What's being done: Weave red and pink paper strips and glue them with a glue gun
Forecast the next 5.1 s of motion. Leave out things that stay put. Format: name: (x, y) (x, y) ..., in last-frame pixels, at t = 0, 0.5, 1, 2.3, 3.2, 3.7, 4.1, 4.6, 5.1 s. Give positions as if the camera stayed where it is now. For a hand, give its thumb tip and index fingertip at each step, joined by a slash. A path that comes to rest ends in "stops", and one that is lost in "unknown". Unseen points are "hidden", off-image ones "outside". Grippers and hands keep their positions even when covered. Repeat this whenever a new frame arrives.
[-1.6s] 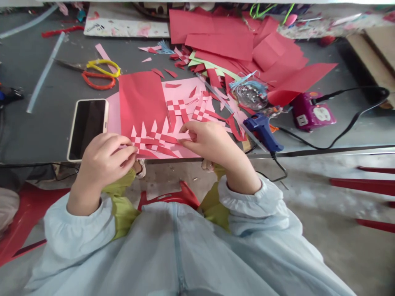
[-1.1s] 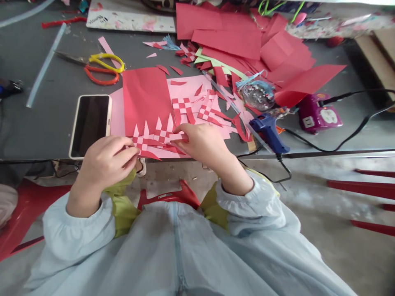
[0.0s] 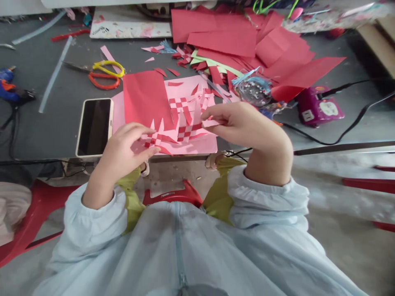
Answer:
red and pink woven paper fish: (185, 132) (184, 120) stops
small pink paper strip: (210, 123) (191, 135) (192, 124) (178, 124) (181, 116) (175, 101) (175, 108) (176, 121) (175, 116)
left hand: (158, 146)/(155, 136) (185, 131)/(179, 129) (183, 121)/(185, 105) (172, 125)/(169, 122) (176, 119)/(178, 122) (175, 103)/(175, 106) (179, 115)/(181, 102) (158, 116)/(160, 111) (179, 117)/(166, 129)
right hand: (211, 127)/(199, 127) (198, 135)/(185, 135) (191, 129)/(198, 136) (184, 125)/(176, 129) (184, 118)/(185, 122) (217, 102)/(212, 106) (210, 102)/(202, 104) (184, 119)/(186, 126) (212, 112)/(212, 116)

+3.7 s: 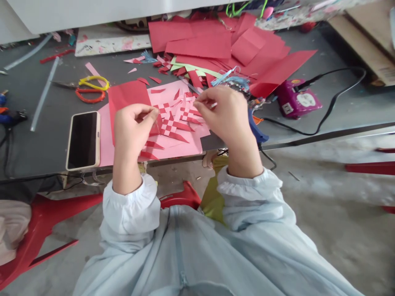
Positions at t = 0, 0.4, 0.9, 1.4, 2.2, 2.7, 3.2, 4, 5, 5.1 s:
small pink paper strip: (155, 110) (157, 116) (160, 129) (156, 125) (158, 116) (158, 115) (147, 113) (136, 158) (144, 160) (144, 161)
blue hot glue gun: (255, 127) (255, 127) (255, 127) (255, 127) (244, 117) (249, 114) (278, 98) (168, 127) (172, 132) (173, 132)
left hand: (155, 112)/(157, 115) (161, 123)/(162, 110) (141, 126)/(144, 121) (160, 125)/(150, 137) (153, 121)/(151, 126) (154, 118)/(151, 126) (142, 119)/(141, 126) (129, 160)/(132, 165) (135, 160)/(139, 163) (135, 160)/(139, 162)
right hand: (196, 107)/(193, 110) (190, 108)/(184, 110) (166, 126)/(169, 132) (192, 117)/(194, 121) (242, 127)/(254, 120) (245, 124)/(255, 119) (258, 121)/(268, 139) (173, 133)/(192, 149) (174, 142)/(192, 159) (174, 143)/(193, 159)

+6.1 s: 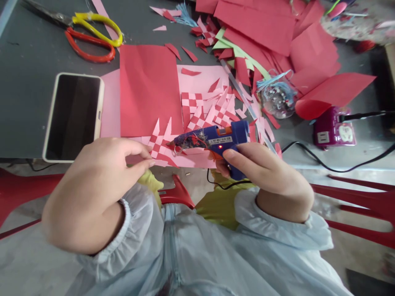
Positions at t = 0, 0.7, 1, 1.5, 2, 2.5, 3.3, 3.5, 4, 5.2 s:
small pink paper strip: (159, 163) (159, 158) (157, 135) (156, 119) (156, 117) (163, 127) (171, 137) (161, 140) stops
blue hot glue gun: (220, 139) (217, 140) (221, 141) (236, 140) (271, 136) (272, 147) (258, 139) stops
left hand: (152, 161)/(149, 163) (145, 157)/(149, 158) (142, 139)/(149, 138) (144, 126)/(146, 117) (146, 118)/(144, 112) (153, 131)/(150, 102) (162, 138)/(164, 117) (147, 142)/(151, 139) (148, 153)/(157, 158) (155, 154)/(160, 152)
right hand: (217, 152)/(225, 176) (215, 153)/(225, 174) (219, 154)/(226, 176) (236, 156)/(232, 174) (280, 160)/(256, 137) (266, 158)/(272, 144) (175, 134)/(182, 141) (174, 136)/(184, 143) (171, 138)/(181, 144) (172, 137)/(179, 142)

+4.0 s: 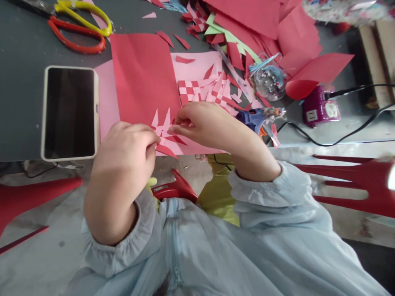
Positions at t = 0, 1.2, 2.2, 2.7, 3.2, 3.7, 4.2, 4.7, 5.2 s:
left hand: (150, 145)/(160, 149) (157, 145)/(162, 144) (155, 145)/(163, 143) (157, 146)/(164, 149) (157, 146)/(163, 148) (159, 145)/(164, 147) (159, 147)/(164, 147) stops
right hand: (170, 129)/(181, 133) (172, 127)/(178, 133) (172, 127)/(180, 134) (175, 126)/(182, 131) (182, 121)/(186, 126) (190, 143)/(172, 136) (188, 144)/(173, 131) (185, 148)/(169, 132) (182, 152)/(169, 131)

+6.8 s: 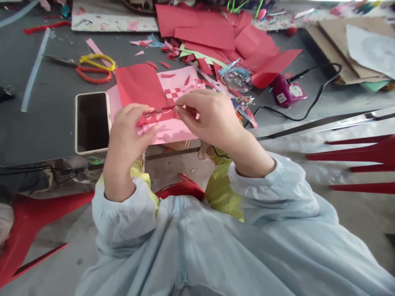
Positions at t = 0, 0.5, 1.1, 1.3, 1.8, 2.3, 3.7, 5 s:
red and pink woven paper fish: (153, 117) (154, 102) (157, 101) (152, 108) (145, 124) (148, 125) (162, 121) (162, 121)
red and pink woven paper fish: (182, 110) (182, 110) (182, 110) (182, 110) (182, 110) (182, 110) (191, 111) (186, 98)
blue hot glue gun: (239, 104) (239, 104) (239, 104) (239, 104) (239, 104) (228, 108) (250, 103) (275, 94)
left hand: (153, 126)/(155, 114) (162, 116)/(155, 121) (160, 114)/(157, 122) (150, 117)/(148, 129) (135, 124)/(128, 117) (138, 119)/(140, 121) (196, 119)/(187, 111) (178, 95)/(178, 98)
right hand: (179, 109)/(173, 113) (169, 110)/(173, 118) (183, 93)/(177, 113) (194, 106)/(187, 113) (248, 106)/(245, 110) (223, 118)/(235, 118) (248, 115)/(254, 106) (261, 119)/(263, 123)

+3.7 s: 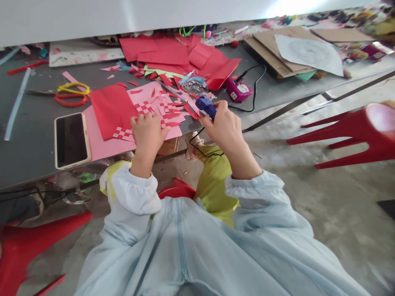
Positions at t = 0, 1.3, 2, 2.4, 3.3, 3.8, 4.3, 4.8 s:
red and pink woven paper fish: (160, 120) (150, 110) (164, 124) (169, 125) (169, 143) (170, 144) (169, 142) (169, 151)
blue hot glue gun: (206, 106) (229, 96) (201, 89) (204, 91) (196, 107) (196, 108) (195, 108) (187, 117)
left hand: (167, 126)/(159, 120) (144, 109)/(146, 111) (156, 122)/(153, 122) (157, 126)/(154, 130) (167, 129)/(157, 132) (166, 134)/(155, 141) (166, 132)/(155, 139) (177, 138)/(167, 144)
right hand: (206, 116)/(211, 108) (212, 118)/(214, 121) (178, 117)/(189, 110) (187, 120)/(195, 112) (185, 136)/(193, 126) (185, 136)/(194, 127) (185, 135)/(193, 125) (184, 143)/(189, 133)

